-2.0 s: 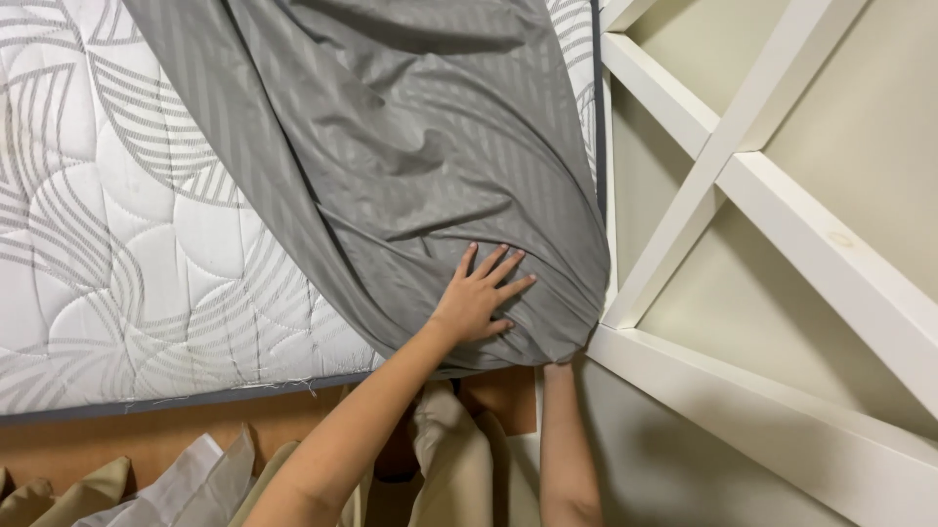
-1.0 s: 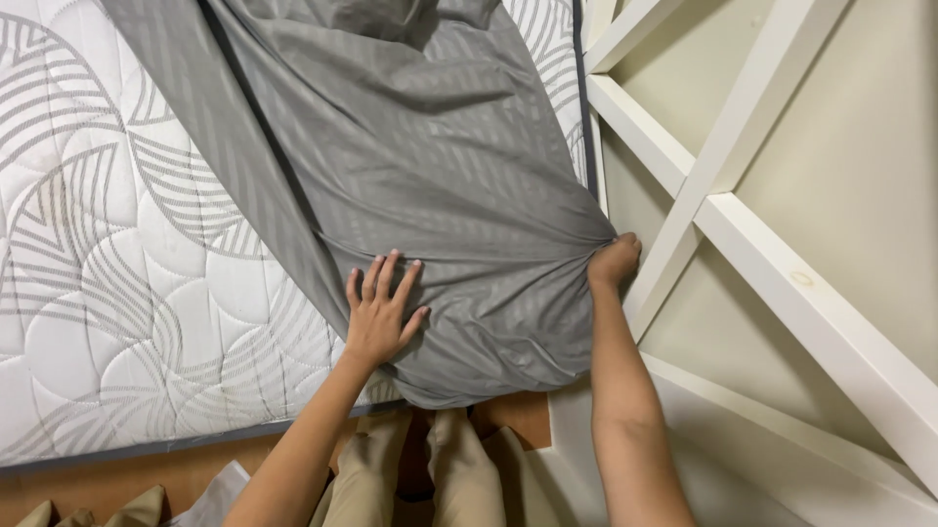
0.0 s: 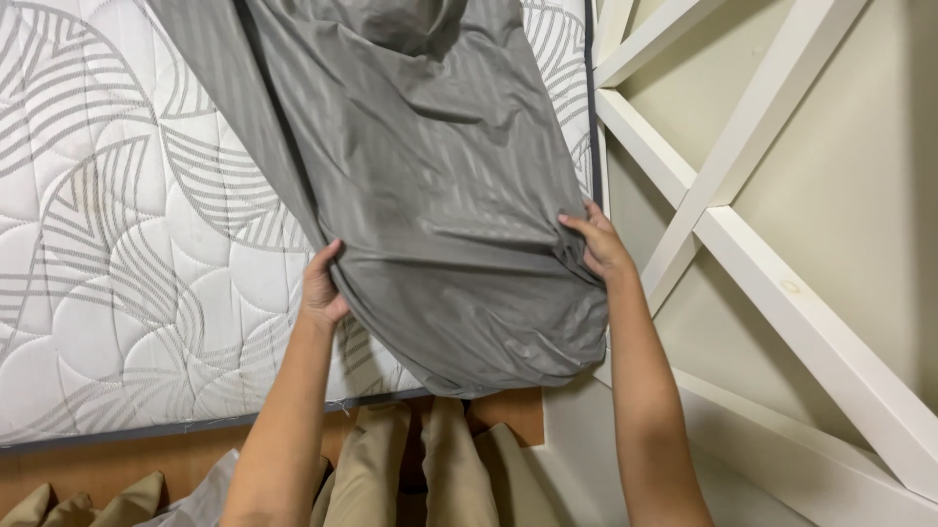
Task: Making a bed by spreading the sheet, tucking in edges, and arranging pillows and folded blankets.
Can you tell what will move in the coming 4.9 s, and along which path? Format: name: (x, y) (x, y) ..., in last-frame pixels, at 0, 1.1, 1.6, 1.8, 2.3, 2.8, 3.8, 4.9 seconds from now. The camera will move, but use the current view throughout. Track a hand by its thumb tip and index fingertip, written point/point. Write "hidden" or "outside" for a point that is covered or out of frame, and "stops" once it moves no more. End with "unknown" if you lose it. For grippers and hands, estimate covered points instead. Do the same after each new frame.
gray striped fitted sheet: (425, 176) (405, 177) (393, 168) (389, 166) (402, 171) (407, 176) (416, 177) (417, 171)
left hand: (336, 242)/(353, 242) (286, 253)/(282, 250) (305, 248)/(278, 246) (302, 245)/(288, 248) (267, 254)/(275, 268) (314, 273)/(308, 277) (380, 287)/(371, 278) (354, 270)/(344, 260)
right hand: (562, 221)/(572, 193) (601, 239)/(608, 238) (579, 209)/(576, 220) (582, 206)/(579, 216) (586, 266)/(606, 267) (589, 241)/(606, 232) (598, 259)/(607, 245) (604, 226)/(600, 227)

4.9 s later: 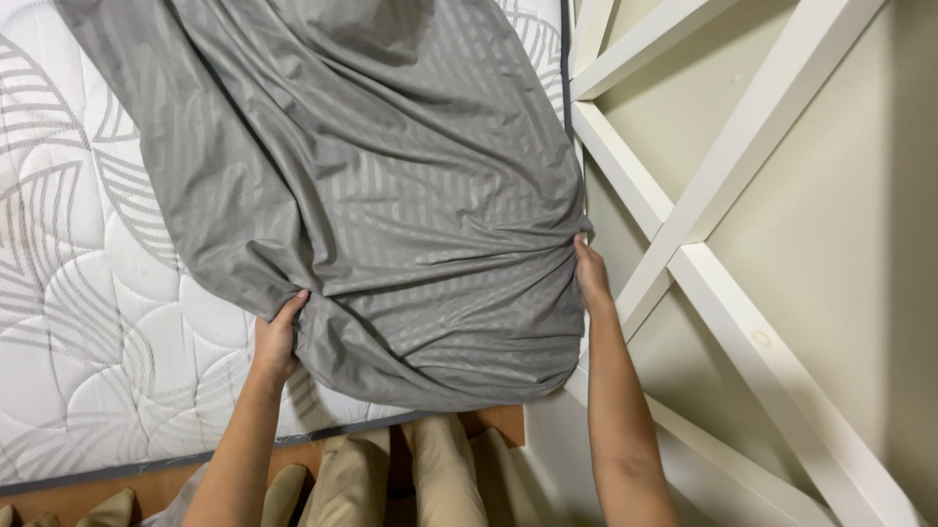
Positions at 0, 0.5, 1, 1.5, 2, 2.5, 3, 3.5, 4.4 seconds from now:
gray striped fitted sheet: (374, 183) (368, 180) (370, 192) (371, 192) (384, 216) (376, 209) (378, 219) (372, 228) (361, 228)
left hand: (303, 295)/(295, 281) (309, 291)/(301, 278) (320, 307)/(314, 290) (331, 341)/(338, 327) (346, 365)/(347, 339) (340, 355)/(345, 341) (337, 373)/(337, 351) (326, 374)/(327, 351) (332, 373)/(327, 344)
right hand: (574, 236)/(571, 235) (572, 199)/(560, 216) (564, 265)/(577, 260) (561, 382)/(563, 378) (551, 380)/(542, 372) (521, 386)/(519, 387) (541, 382)/(539, 378) (546, 370)/(542, 360) (562, 360)/(552, 347)

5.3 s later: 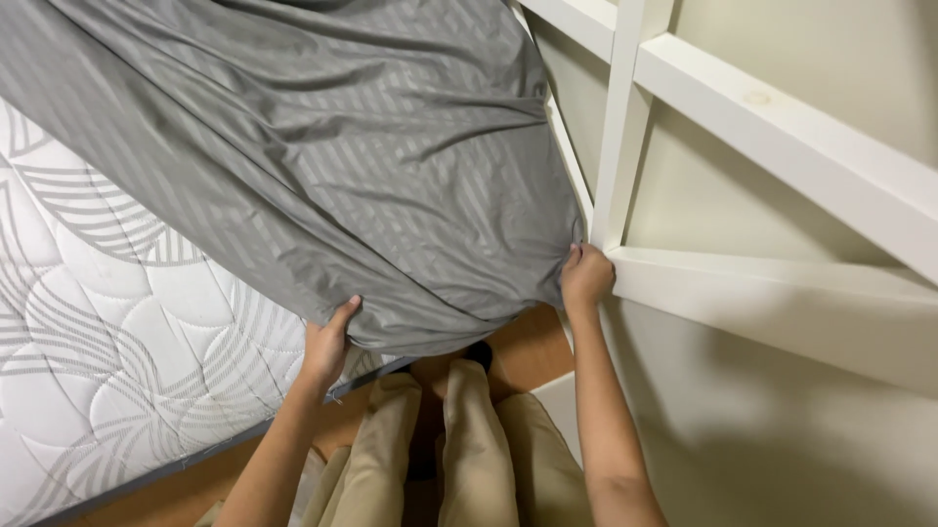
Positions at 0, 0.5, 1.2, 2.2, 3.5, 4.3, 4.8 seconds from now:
gray striped fitted sheet: (330, 154) (342, 157) (336, 158) (349, 171) (363, 178) (288, 149) (221, 152)
left hand: (352, 295)/(340, 276) (354, 294)/(347, 279) (354, 303)/(349, 283) (319, 322)/(325, 322) (354, 345)/(351, 328) (62, 348)/(135, 315) outside/(35, 326)
right hand: (577, 242)/(578, 242) (578, 225)/(580, 211) (570, 166)/(574, 166) (570, 286)/(561, 281) (560, 275)/(577, 264) (335, 276)/(332, 261) (129, 368)/(134, 342)

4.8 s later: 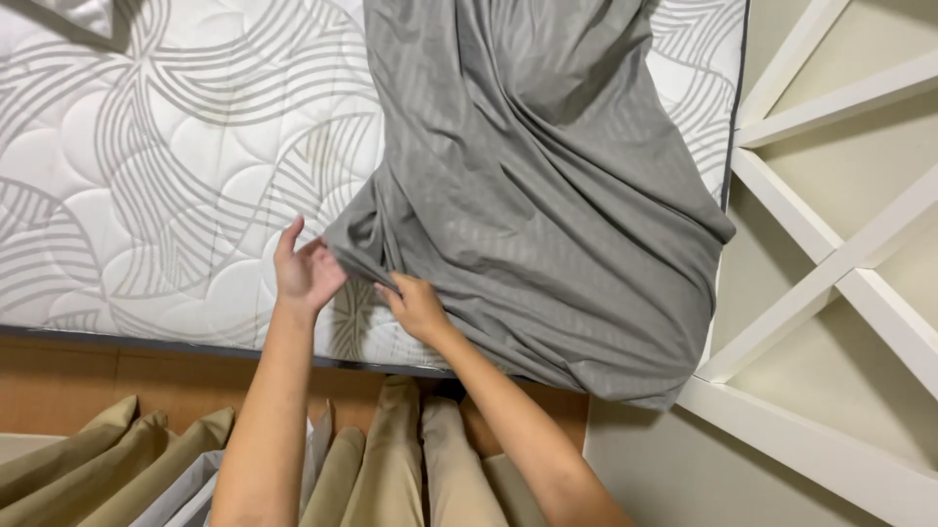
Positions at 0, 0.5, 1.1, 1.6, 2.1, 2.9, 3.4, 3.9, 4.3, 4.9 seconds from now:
gray striped fitted sheet: (535, 190) (535, 146) (472, 153) (476, 175) (416, 105) (370, 137) (329, 112) outside (338, 104) (163, 57)
left hand: (293, 220)/(343, 228) (330, 73)/(380, 88) (172, 186)/(204, 186) (283, 174)/(301, 188) outside (127, 202)/(151, 213) (191, 86)/(242, 118) outside (29, 111)/(30, 118) outside
right hand: (379, 290)/(387, 272) (442, 271)/(464, 286) (323, 296)/(323, 252) (241, 330)/(285, 345) (340, 224)/(345, 194) (184, 134)/(194, 143) (49, 246)/(80, 269) (99, 117)/(124, 113) (222, 211)/(228, 199) (267, 243)/(289, 231)

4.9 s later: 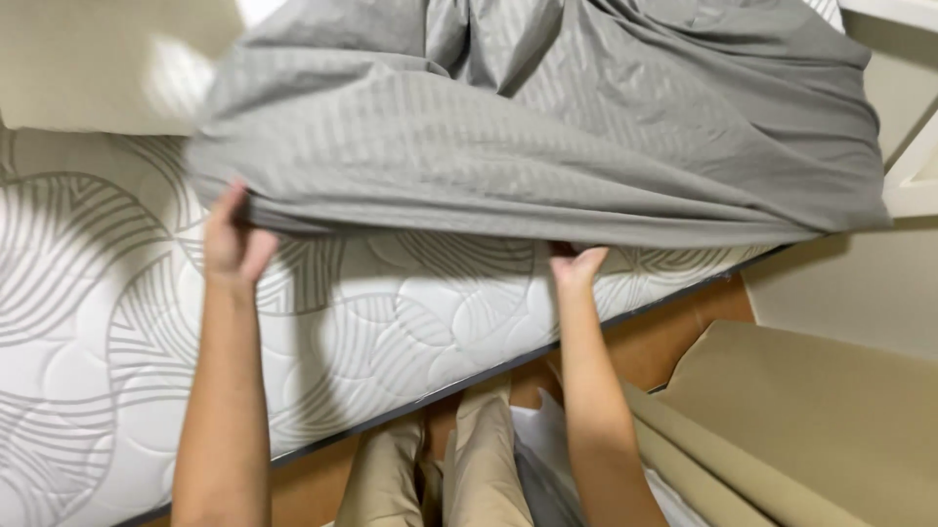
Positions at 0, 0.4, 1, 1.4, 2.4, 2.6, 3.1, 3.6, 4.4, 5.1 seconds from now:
gray striped fitted sheet: (542, 117) (529, 158) (543, 203) (524, 230) (399, 242) (370, 270) (310, 342) (271, 311) (99, 378) (125, 380)
left hand: (237, 188)/(257, 169) (189, 229)/(240, 203) (292, 284)/(332, 301) (160, 277)/(234, 243) (80, 378)/(137, 370) (138, 373)/(182, 375) outside (26, 426)/(57, 417) outside outside
right hand: (612, 231)/(594, 221) (520, 256)/(490, 221) (570, 335)/(535, 314) (482, 358)/(454, 342) (202, 407)/(197, 386) (199, 424)/(193, 405) (257, 478)/(240, 451) (108, 420)/(96, 414) (107, 498)/(88, 477) (65, 515)/(64, 491)

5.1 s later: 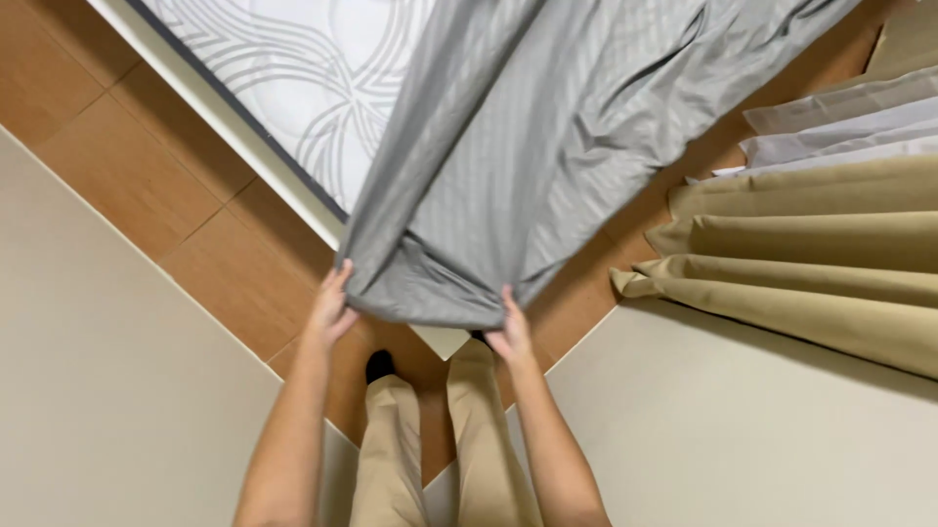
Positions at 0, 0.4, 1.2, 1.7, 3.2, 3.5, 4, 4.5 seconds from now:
gray striped fitted sheet: (528, 132) (537, 161) (522, 182) (505, 186) (503, 165) (515, 156) (531, 153) (493, 141)
left hand: (348, 262)/(361, 257) (392, 280)/(399, 275) (385, 285)/(390, 283) (363, 267)/(363, 267) (357, 241)/(351, 235) (366, 239)/(350, 233) (406, 187)/(392, 177) (389, 201)/(359, 168)
right hand: (508, 286)/(481, 282) (535, 294)/(528, 293) (509, 296)/(493, 292) (494, 309)/(482, 309) (529, 230)/(565, 225) (494, 210)/(498, 206) (450, 223)/(452, 219) (566, 234)/(575, 229)

